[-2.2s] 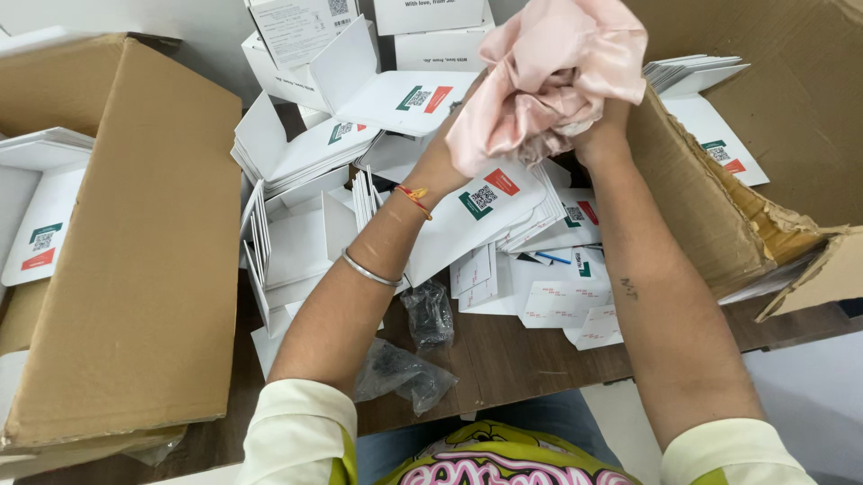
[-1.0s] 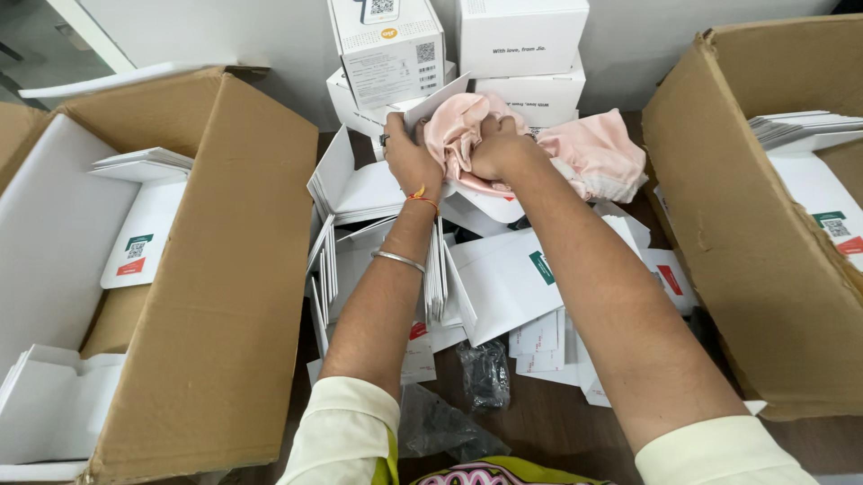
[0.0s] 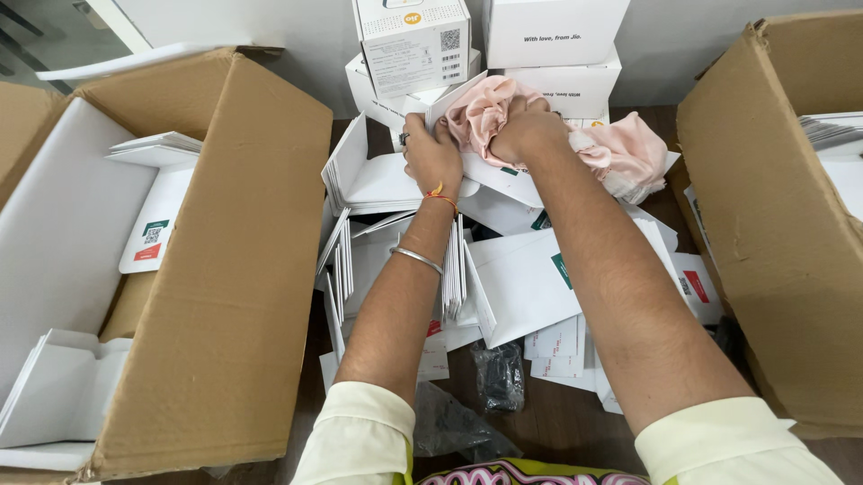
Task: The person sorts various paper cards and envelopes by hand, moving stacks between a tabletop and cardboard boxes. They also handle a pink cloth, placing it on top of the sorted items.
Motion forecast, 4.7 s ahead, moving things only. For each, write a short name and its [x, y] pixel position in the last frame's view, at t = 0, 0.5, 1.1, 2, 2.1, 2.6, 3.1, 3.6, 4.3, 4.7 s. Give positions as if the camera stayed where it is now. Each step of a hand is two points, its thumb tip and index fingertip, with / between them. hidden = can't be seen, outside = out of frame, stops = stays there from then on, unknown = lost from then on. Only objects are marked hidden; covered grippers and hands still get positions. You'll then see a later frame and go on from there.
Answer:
pink satin cloth: [546, 135] [534, 142] [552, 126] [633, 93] [629, 106] [647, 139] [548, 194] stops
small stack of folded white QR cards: [472, 141] [493, 162] [538, 133] [581, 122] [572, 121] [468, 87] [179, 134] [85, 192] [159, 183] [153, 176]
cardboard box lined with white foam: [162, 263] [162, 263] [162, 263] [162, 263] [162, 263] [162, 263] [162, 263] [172, 282] [162, 289] [158, 289]
left hand: [441, 122]/[427, 124] [445, 130]/[428, 114] [498, 90]/[507, 77] [511, 45]/[600, 32] [509, 41]/[598, 29] [372, 19]/[430, 12] [168, 24]/[234, 20] [115, 101]/[141, 140] [221, 172]/[154, 166] [203, 245]/[177, 231]
right hand: [495, 141]/[526, 98] [498, 157]/[517, 79] [525, 177]/[567, 79] [605, 122]/[640, 67] [606, 132]/[629, 78] [640, 174]/[621, 124] [305, 146]/[312, 138] [227, 208]/[243, 200] [238, 232]/[259, 224] [230, 233]/[253, 224]

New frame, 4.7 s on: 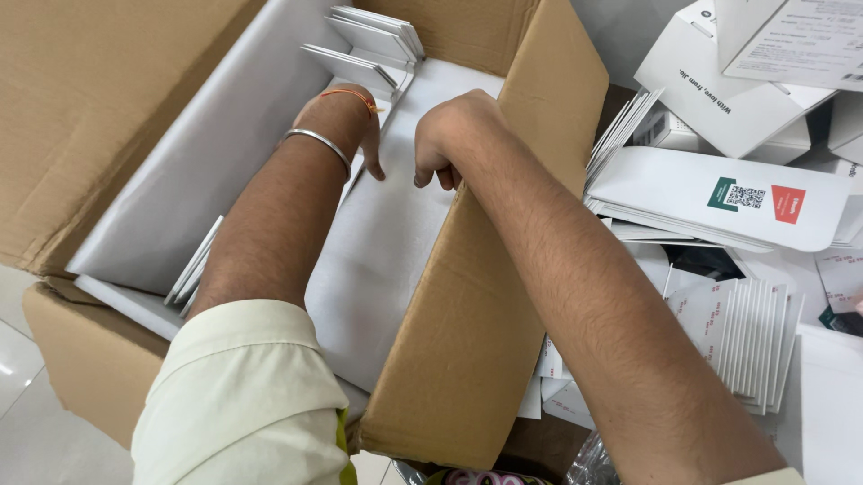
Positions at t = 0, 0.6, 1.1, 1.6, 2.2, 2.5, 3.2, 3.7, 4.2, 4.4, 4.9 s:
small stack of folded white QR cards: [353, 88] [363, 100] [375, 98] [367, 94] [367, 92] [366, 89] [374, 87] [373, 95] [401, 166] stops
cardboard box lined with white foam: [344, 229] [350, 231] [353, 231] [350, 232] [345, 230] [344, 226] [350, 220] [333, 223] [325, 217] [327, 231] [359, 227]
left hand: [372, 180]/[346, 152] [360, 160]/[329, 135] [380, 158]/[342, 121] [362, 181]/[351, 139] [334, 167]/[372, 109] [335, 178]/[368, 96] [335, 156]/[373, 106] [354, 150]/[373, 107] [449, 99]/[456, 92] [465, 77]/[469, 74] [544, 146]/[512, 84]
right hand: [428, 190]/[454, 187] [429, 188]/[455, 185] [426, 186]/[454, 184] [425, 182]/[452, 182] [421, 183]/[448, 183] [421, 182]/[447, 183] [423, 180]/[451, 181] [398, 117]/[415, 115] [486, 134]/[486, 112] [551, 208]/[555, 151] outside

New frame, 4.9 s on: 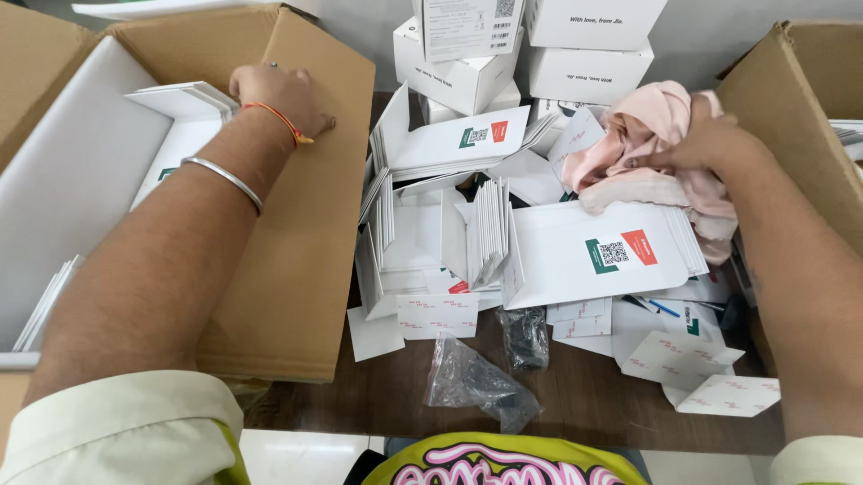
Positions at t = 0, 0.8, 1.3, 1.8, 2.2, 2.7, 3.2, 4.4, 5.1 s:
pink satin cloth: [654, 155] [559, 118] [552, 121] [551, 117] [546, 114] [546, 106] [457, 119] [440, 138] [435, 127]
folded white QR card: [449, 139] [425, 144] [422, 142] [425, 137] [428, 124] [426, 98] [379, 65] [358, 70] [339, 59]
cardboard box lined with white foam: [175, 216] [153, 189] stops
left hand: [330, 125]/[291, 85] [387, 132]/[378, 123] [404, 133]/[401, 112] [388, 118]/[383, 106] [404, 84]/[399, 71] [412, 92]/[381, 61] [354, 39]/[377, 7] [343, 50]/[376, 43] [307, 38]/[316, 7]
right hand: [636, 168]/[696, 95] [490, 169]/[457, 114] [489, 165]/[454, 106] [483, 170]/[456, 101] [503, 169]/[464, 79] [487, 144]/[465, 98] [381, 151]/[387, 61] [359, 107]/[390, 64] [358, 143]/[367, 75]

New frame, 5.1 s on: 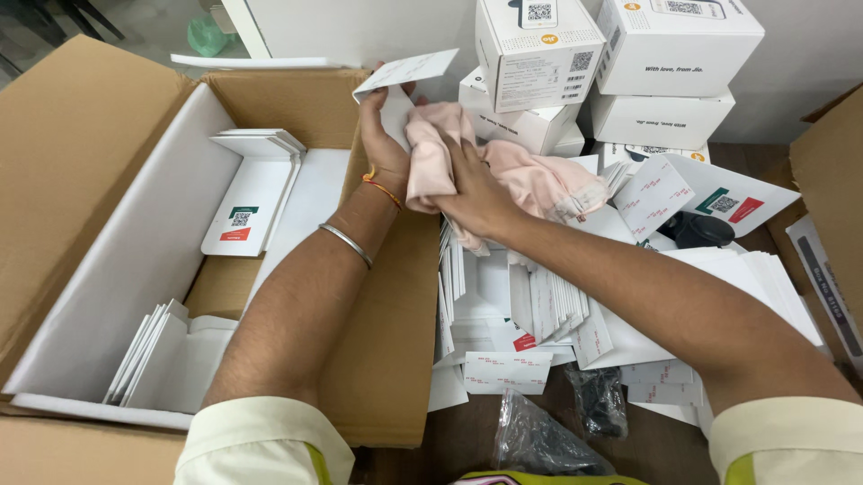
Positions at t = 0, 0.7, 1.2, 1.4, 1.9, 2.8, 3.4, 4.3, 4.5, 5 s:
pink satin cloth: [499, 175] [459, 219] stops
folded white QR card: [405, 110] [501, 89] outside outside outside outside outside outside outside outside
left hand: [377, 93]/[384, 62] outside [793, 13]/[850, 16] outside outside/[850, 43] outside outside outside outside outside
right hand: [423, 193]/[435, 127] [636, 210]/[640, 119] outside outside outside outside outside outside outside outside

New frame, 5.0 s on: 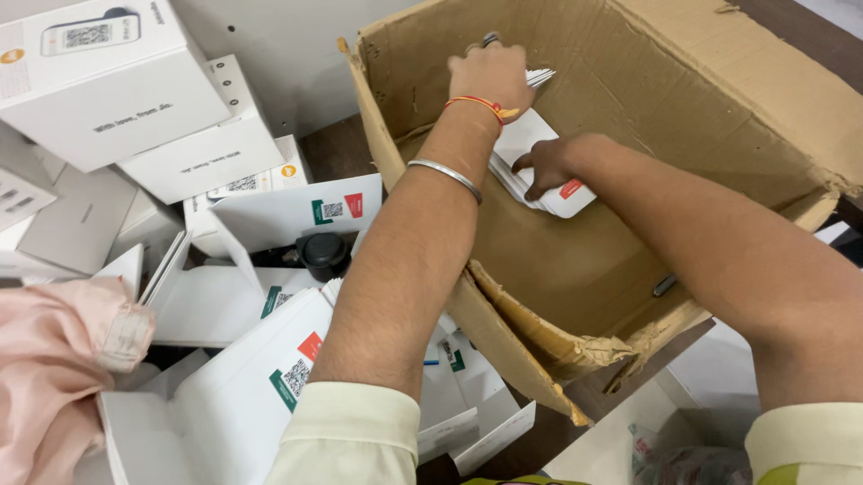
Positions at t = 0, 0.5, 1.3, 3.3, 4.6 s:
folded white QR card: [539, 155] [527, 170] [523, 163] stops
folded white QR card: [297, 218] [297, 218] [313, 204] [434, 60] [566, 174]
left hand: [520, 86]/[512, 66] [358, 130]/[345, 111] [274, 219]/[261, 200] [378, 31]/[344, 7] [512, 151]/[482, 139]
right hand: [530, 203]/[515, 171] [501, 136]/[510, 104] [358, 224]/[343, 193] [486, 141]/[505, 10] [549, 228]/[571, 201]

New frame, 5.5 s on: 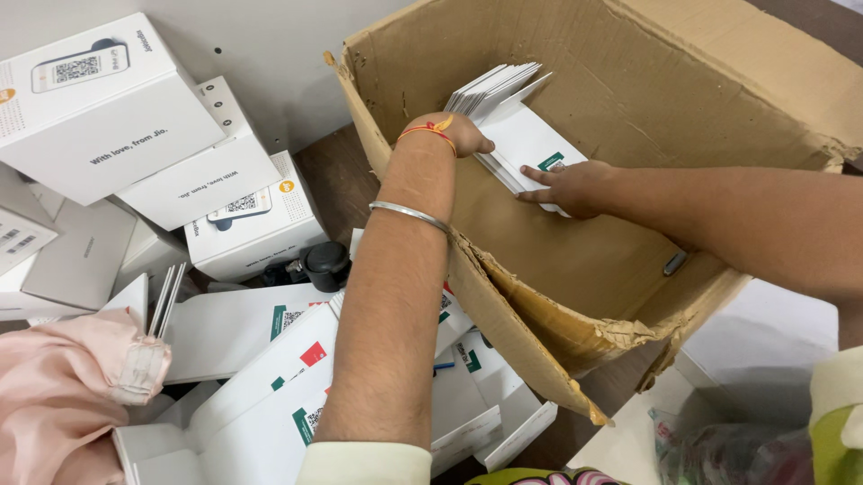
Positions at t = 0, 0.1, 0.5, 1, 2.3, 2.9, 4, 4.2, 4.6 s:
pink satin cloth: [67, 393] [67, 393] [67, 393] [67, 393] [203, 187] [331, 158] [311, 190] [310, 191] [317, 155]
folded white QR card: [533, 145] [534, 144] [534, 164] [507, 203] stops
left hand: [491, 146]/[466, 137] [491, 146]/[467, 138] [500, 96]/[497, 91] [293, 156]/[289, 150] [3, 176]/outside [190, 230]/[167, 213] [214, 259]/[215, 257] [211, 260]/[211, 260] [213, 244]/[215, 239]
right hand: [566, 208]/[518, 197] [564, 200]/[516, 188] [530, 207]/[496, 160] [418, 157]/[408, 110] [177, 408]/[165, 246] [328, 204]/[289, 172] [302, 245]/[303, 188] [309, 241]/[302, 178] [279, 176]/[273, 117]

